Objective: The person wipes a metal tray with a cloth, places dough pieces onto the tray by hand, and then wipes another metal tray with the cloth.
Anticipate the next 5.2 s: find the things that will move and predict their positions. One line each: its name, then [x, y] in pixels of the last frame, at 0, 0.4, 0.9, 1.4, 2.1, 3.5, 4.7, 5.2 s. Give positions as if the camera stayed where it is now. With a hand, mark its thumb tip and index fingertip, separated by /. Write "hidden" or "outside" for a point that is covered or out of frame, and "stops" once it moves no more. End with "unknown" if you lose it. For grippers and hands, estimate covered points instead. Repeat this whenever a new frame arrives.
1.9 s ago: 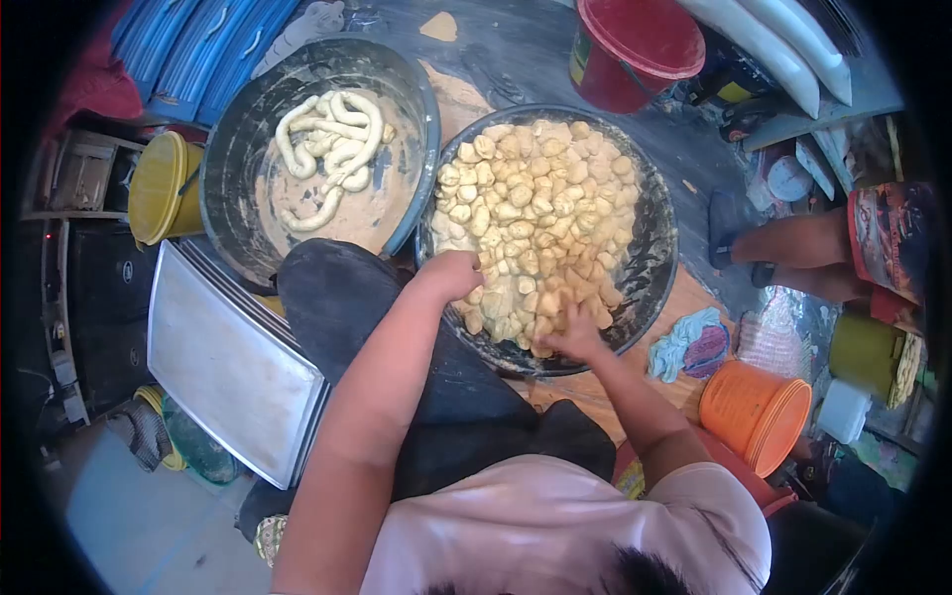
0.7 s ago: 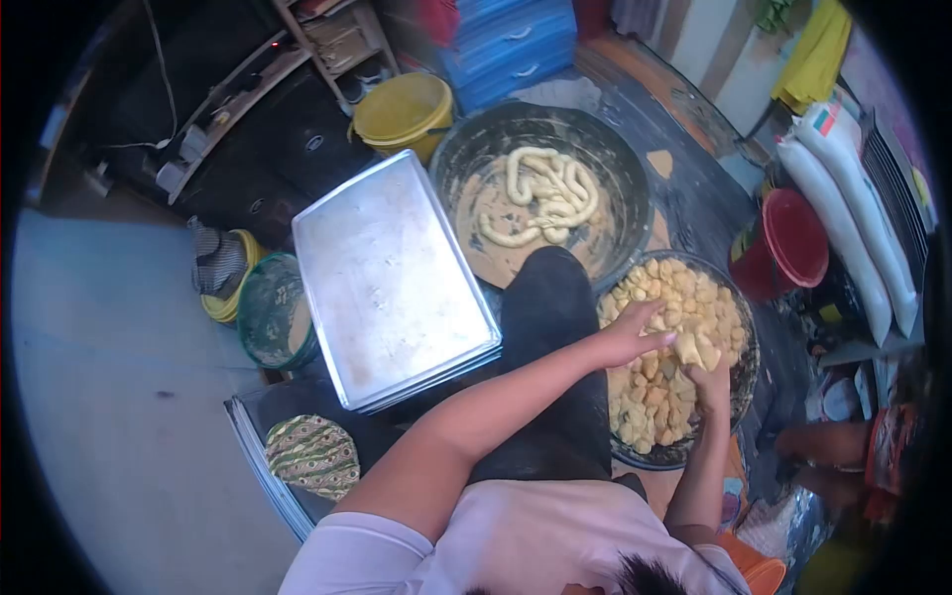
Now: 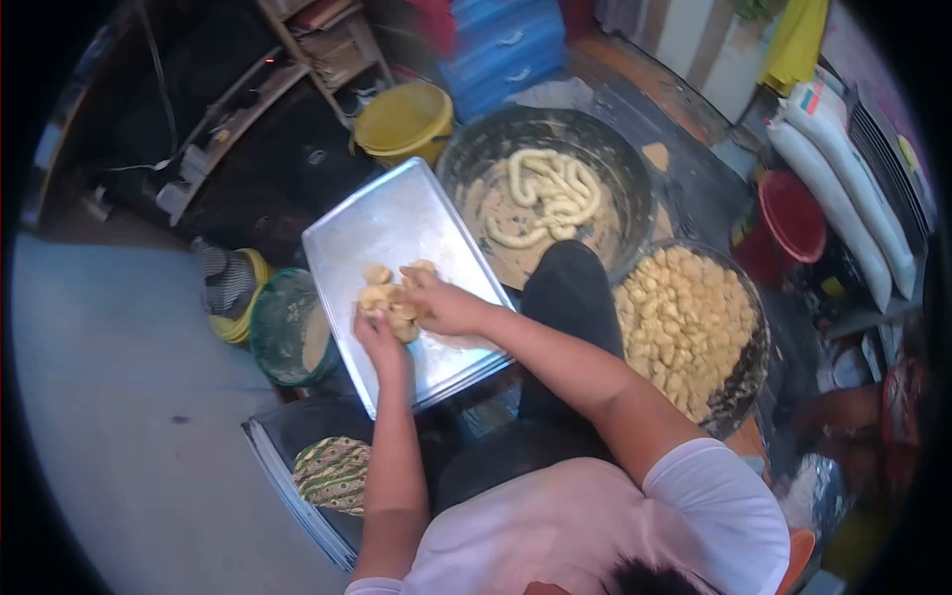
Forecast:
handful of dough pieces: [390, 305] [394, 286] [384, 296] [384, 296] [384, 296] [384, 296] hidden hidden
handful of dough pieces: hidden hidden hidden hidden [652, 386] [416, 305] stops
dough piece: hidden hidden hidden hidden hidden hidden [319, 257] [315, 238]
left hand: [379, 307]/[360, 298] [420, 283]/[389, 267] [689, 349]/[689, 319] [656, 349]/[647, 335] [661, 351]/[656, 333] [393, 316]/[377, 301] [342, 265]/[329, 251] [331, 251]/[319, 239]
right hand: [417, 320]/[393, 292] [653, 276]/[663, 249] [658, 386]/[685, 380] [653, 403]/[677, 387] [648, 416]/[671, 383] [422, 322]/[399, 283] [364, 224]/[348, 207] [343, 223]/[344, 214]

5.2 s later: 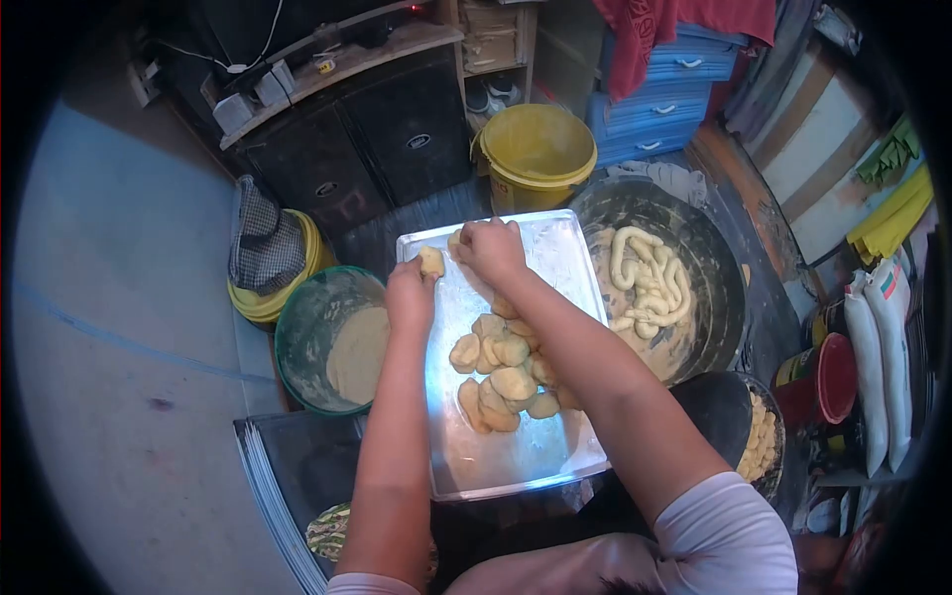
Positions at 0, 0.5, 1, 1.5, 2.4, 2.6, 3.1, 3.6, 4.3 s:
dough piece: hidden hidden [532, 254] [543, 236] stops
dough piece: hidden hidden hidden hidden hidden [485, 325] [446, 299] stops
dough piece: hidden hidden hidden hidden [536, 304] [521, 290] [480, 289] [485, 288] hidden
dough piece: hidden hidden hidden hidden hidden hidden [521, 325] [512, 287] [517, 286]
left hand: [431, 276]/[418, 254] [461, 254]/[457, 231] [505, 244]/[505, 219] [442, 269]/[431, 246] [473, 275]/[460, 250] [485, 328]/[480, 310] [447, 303]/[436, 288] [483, 298]/[486, 277] [510, 298]/[510, 277]
right hand: [462, 251]/[465, 239] [503, 241]/[506, 217] [536, 249]/[539, 229] [552, 249]/[544, 233] [535, 298]/[528, 276] [522, 291]/[522, 271] [519, 320]/[526, 304] [520, 308]/[523, 288] [552, 272]/[560, 257]

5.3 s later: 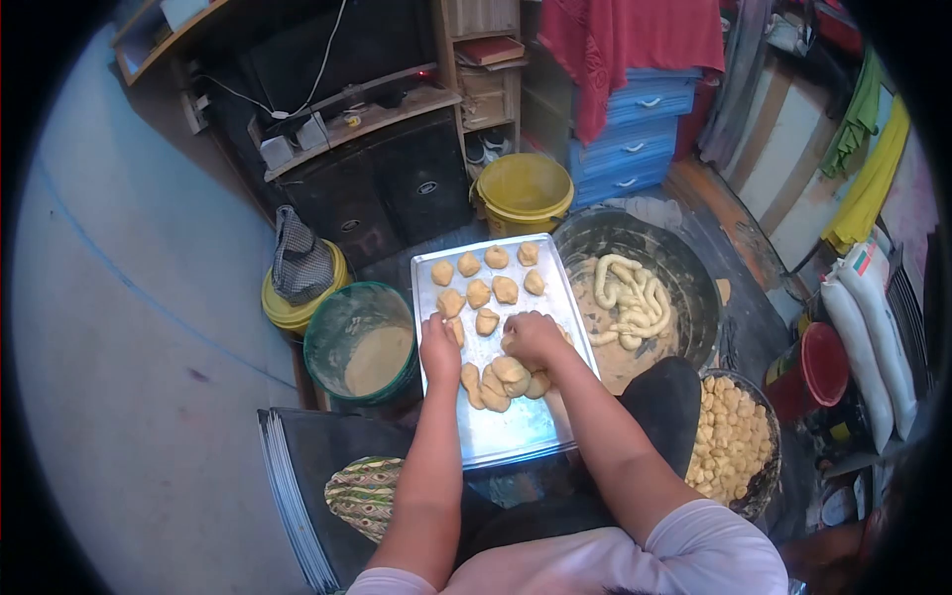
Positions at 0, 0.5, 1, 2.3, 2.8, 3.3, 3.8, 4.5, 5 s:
dough piece: hidden hidden [535, 337] [539, 318] stops
dough piece: hidden hidden hidden hidden hidden [515, 389] [522, 357] stops
left hand: [450, 320]/[447, 316] [492, 324]/[497, 314] [518, 325]/[519, 315] [515, 401]/[510, 381] [477, 377]/[475, 360] [462, 335]/[463, 325] [487, 337]/[490, 321] [531, 357]/[526, 341] [495, 327]/[490, 314]
right hand: [511, 328]/[511, 320] [530, 320]/[535, 306] [539, 339]/[537, 326] [551, 382]/[556, 368] [493, 374]/[495, 357] [517, 385]/[517, 376] [529, 364]/[525, 342] [546, 353]/[560, 339] [534, 323]/[533, 300]

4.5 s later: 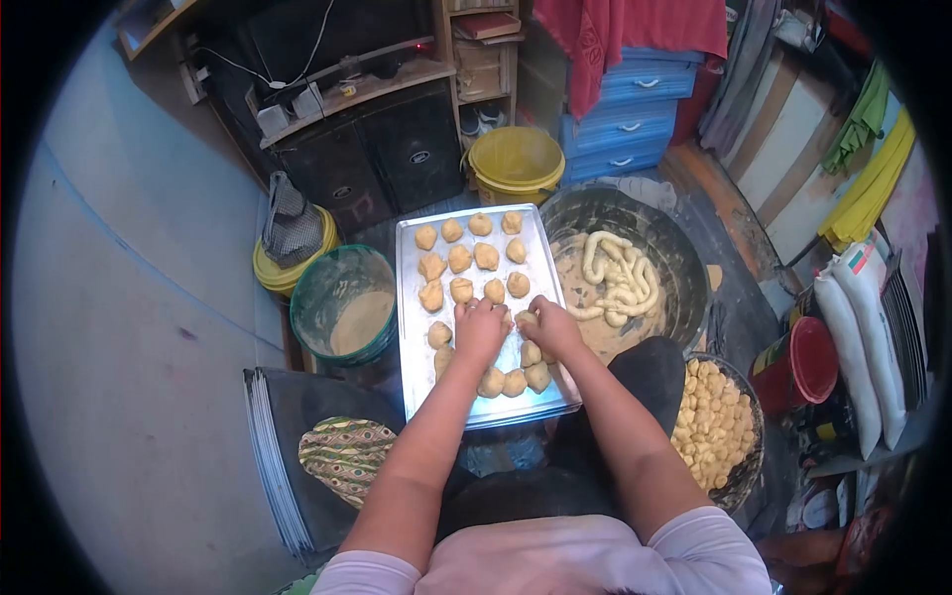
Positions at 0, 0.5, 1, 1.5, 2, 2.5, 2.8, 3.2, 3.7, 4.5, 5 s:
left hand: [508, 322]/[503, 306] [473, 291]/[468, 277] [466, 294]/[464, 281] [469, 298]/[466, 286] [463, 350]/[462, 336] [473, 386]/[464, 358] [495, 373]/[487, 356] [491, 375]/[485, 355] [529, 397]/[527, 388] [538, 421]/[536, 406] [558, 389]/[570, 371]
right hand: [523, 319]/[538, 306] [513, 289]/[514, 267] [490, 296]/[485, 274] [500, 333]/[494, 312] [513, 367]/[514, 341] [506, 383]/[505, 356] [505, 372]/[507, 344] [530, 369]/[544, 328] [549, 398]/[555, 365] [546, 424]/[538, 389] [686, 418]/[685, 382]

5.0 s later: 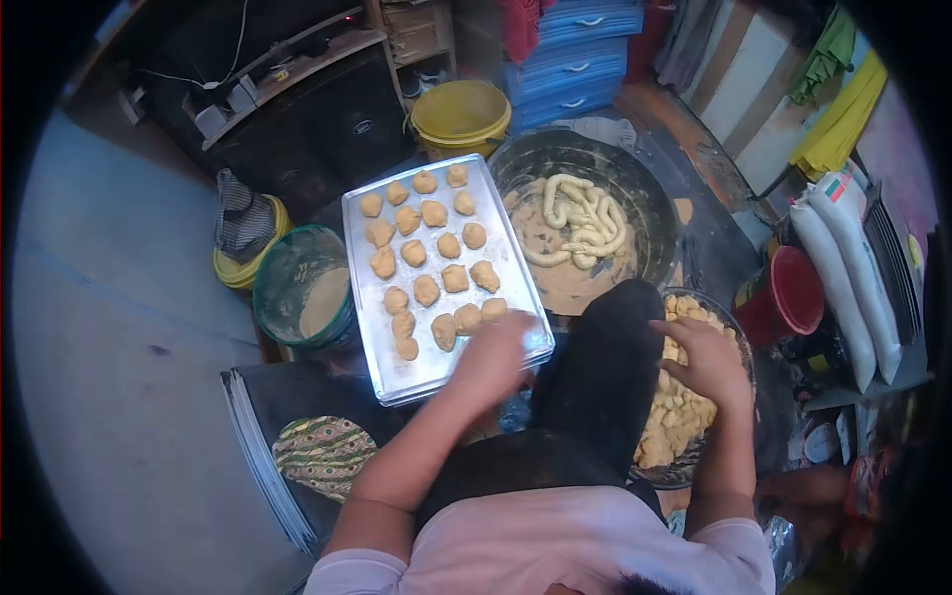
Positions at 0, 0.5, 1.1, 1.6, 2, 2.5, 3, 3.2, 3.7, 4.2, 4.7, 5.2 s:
left hand: [520, 344]/[531, 322] [405, 348]/[396, 324] [438, 346]/[438, 324] [475, 339]/[472, 319] [477, 332]/[477, 317] [474, 337]/[476, 324] [436, 306]/[432, 286] [429, 295]/[429, 277] [444, 344]/[441, 330] [444, 347]/[439, 332] [391, 264]/[391, 258] [397, 316]/[387, 294]
right hand: [666, 361]/[661, 322] [441, 346]/[429, 327] [473, 329]/[464, 312] [496, 322]/[491, 300] [491, 311]/[495, 300] [489, 292]/[488, 270] [473, 272]/[469, 254] [454, 293]/[442, 267] [467, 344]/[452, 324] [468, 348]/[455, 326] [474, 333]/[467, 306] [461, 345]/[449, 322]

